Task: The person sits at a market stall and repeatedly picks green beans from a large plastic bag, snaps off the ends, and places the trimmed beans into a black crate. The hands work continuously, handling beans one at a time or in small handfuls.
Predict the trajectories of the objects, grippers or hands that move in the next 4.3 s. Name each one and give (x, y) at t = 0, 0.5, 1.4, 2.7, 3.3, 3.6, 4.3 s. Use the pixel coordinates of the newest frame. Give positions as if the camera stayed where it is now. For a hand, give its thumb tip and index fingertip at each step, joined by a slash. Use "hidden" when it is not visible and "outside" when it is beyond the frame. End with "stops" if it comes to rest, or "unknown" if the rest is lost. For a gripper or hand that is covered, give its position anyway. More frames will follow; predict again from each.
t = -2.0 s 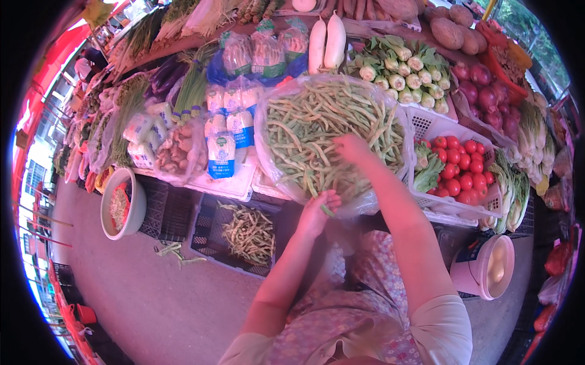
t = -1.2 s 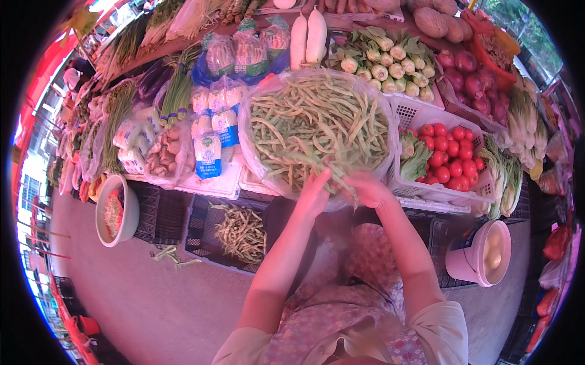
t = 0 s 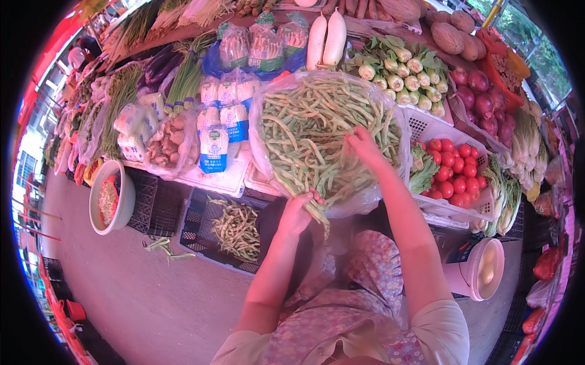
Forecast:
bunch of green beans: (313, 209) (307, 204) (309, 195) (312, 204) stops
right hand: (347, 138)/(346, 136) (311, 152)/(319, 147) (320, 181)/(323, 174) (331, 149)/(335, 146) (326, 149)/(327, 143) (339, 130)/(341, 127) (317, 182)/(317, 170)

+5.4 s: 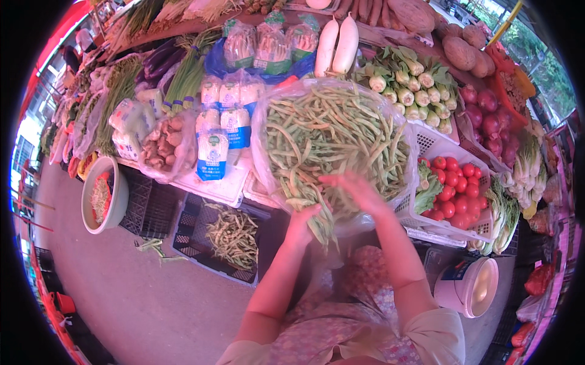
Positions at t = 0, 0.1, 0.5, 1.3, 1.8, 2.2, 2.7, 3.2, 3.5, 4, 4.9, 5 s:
bunch of green beans: (316, 214) (317, 215) (315, 216) (306, 210) (307, 207) (309, 205) (311, 204) (312, 206) (308, 210) (228, 225) hidden hidden
long pale green bean: hidden hidden hidden hidden hidden hidden hidden hidden hidden hidden (322, 168) (333, 182)
left hand: (319, 208)/(318, 194) (319, 209)/(319, 196) (321, 209)/(319, 195) (313, 208)/(315, 190) (312, 202)/(310, 189) (315, 204)/(313, 191) (317, 202)/(318, 189) (316, 202)/(316, 189) (308, 202)/(310, 190) (216, 224)/(222, 217) (311, 203)/(313, 203) (319, 202)/(320, 202)
right hand: (341, 175)/(328, 176) (328, 190)/(321, 181) (320, 192)/(314, 183) (333, 132)/(326, 130) (325, 174)/(323, 156) (320, 177)/(317, 161) (339, 140)/(337, 141) (329, 208)/(331, 204) (326, 211)/(324, 204) (332, 201)/(330, 191) (354, 173)/(351, 170) (356, 189)/(355, 186)

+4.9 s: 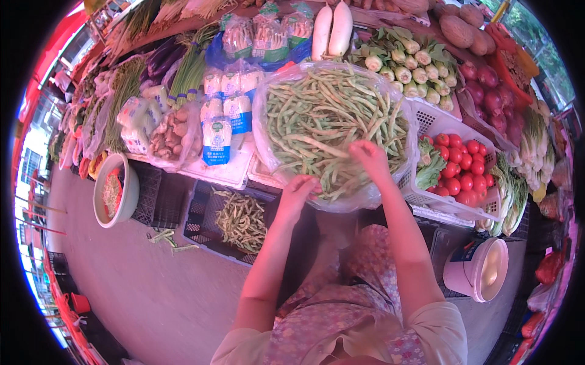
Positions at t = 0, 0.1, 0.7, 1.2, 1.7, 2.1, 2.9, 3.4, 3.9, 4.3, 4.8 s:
long pale green bean: (322, 146) (333, 159) (346, 165) (351, 151) (350, 150) (350, 150) (344, 155) (344, 137) hidden hidden hidden
left hand: (312, 180)/(314, 180) (320, 179)/(322, 180) (340, 161)/(333, 155) (303, 149)/(300, 139) (306, 115)/(301, 119) (314, 121)/(308, 123) (332, 153)/(330, 155) (302, 159)/(307, 159) (308, 169)/(312, 180) (311, 167)/(318, 175) (310, 167)/(319, 160)
right hand: (353, 149)/(350, 147) (356, 165)/(355, 163) (360, 191)/(357, 188) (365, 174)/(359, 171) (363, 176)/(357, 174) (363, 174)/(355, 172) (353, 181)/(347, 186) (351, 169)/(351, 162) (302, 138)/(302, 134) (341, 109)/(338, 111) (356, 180)/(354, 173)

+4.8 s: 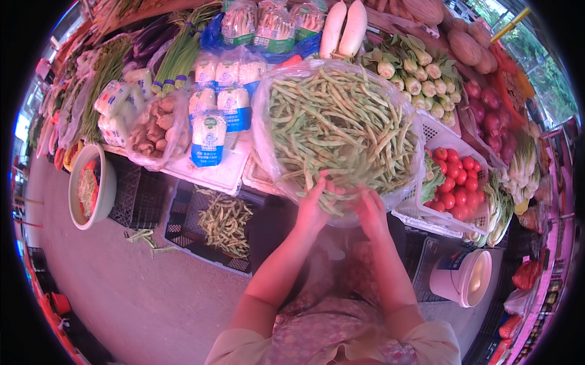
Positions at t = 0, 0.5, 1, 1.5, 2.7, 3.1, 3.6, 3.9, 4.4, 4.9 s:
bunch of green beans: (323, 195) (312, 198) (325, 205) (323, 207) (312, 210) (316, 215) (316, 213) (318, 213) (313, 211) (317, 214)
left hand: (319, 178)/(326, 171) (313, 180)/(317, 180) (328, 188)/(332, 188) (322, 189)/(327, 186) (321, 204)/(325, 202) (321, 204)/(326, 203) (322, 203)/(326, 202) (324, 202)/(327, 201) (316, 201)/(317, 195) (312, 198)/(314, 196)
right hand: (363, 193)/(360, 185) (349, 175)/(329, 154) (344, 127)/(347, 97) (369, 140)/(369, 125) (311, 166)/(315, 172) (335, 152)/(334, 162) (318, 146)/(324, 145) (309, 153)/(315, 147) (319, 212)/(319, 200) (351, 184)/(351, 178)

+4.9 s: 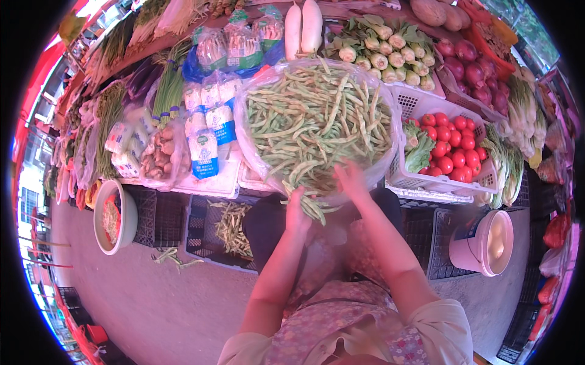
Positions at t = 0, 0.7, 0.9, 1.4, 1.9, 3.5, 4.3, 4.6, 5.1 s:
bunch of green beans: (308, 202) (309, 203) (309, 204) (307, 206) (301, 214) (309, 212) (313, 207) (306, 212) (305, 218)
left hand: (300, 187)/(303, 186) (304, 189)/(313, 187) (310, 192)/(318, 190) (304, 190)/(304, 195) (298, 198)/(298, 205) (311, 200)/(311, 205) (314, 193)/(314, 201) (305, 196)/(305, 202) (303, 200)/(303, 202)
right hand: (334, 167)/(336, 163) (336, 172)/(336, 179) (319, 202)/(322, 203) (328, 157)/(330, 141) (319, 105)/(325, 92) (315, 122)/(316, 126) (330, 77)/(328, 81) (343, 130)/(348, 133) (344, 139)/(348, 132)

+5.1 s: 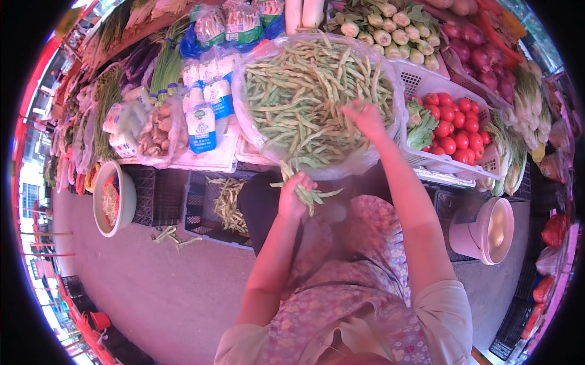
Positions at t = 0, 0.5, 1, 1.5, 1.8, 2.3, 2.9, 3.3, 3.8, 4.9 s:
bunch of green beans: (303, 192) (309, 192) (314, 187) (323, 178) (330, 189) (234, 202) hidden hidden hidden hidden
few green beans: hidden hidden hidden hidden hidden hidden hidden hidden (321, 157) (313, 136)
left hand: (301, 173)/(301, 176) (308, 175)/(309, 174) (313, 170)/(314, 170) (319, 155)/(324, 146) (332, 176)/(332, 160) (223, 197)/(225, 184) (212, 193)/(216, 190) (305, 143)/(308, 139) (330, 139)/(330, 145) (318, 122)/(324, 125)
right hand: (344, 112)/(349, 106) (345, 121)/(352, 122) (336, 134)/(342, 132) (355, 130)/(339, 135) (330, 162)/(327, 157) (304, 167)/(303, 145) (360, 116)/(357, 120) (340, 137)/(342, 144) (328, 168)/(332, 168) (319, 84)/(327, 84)

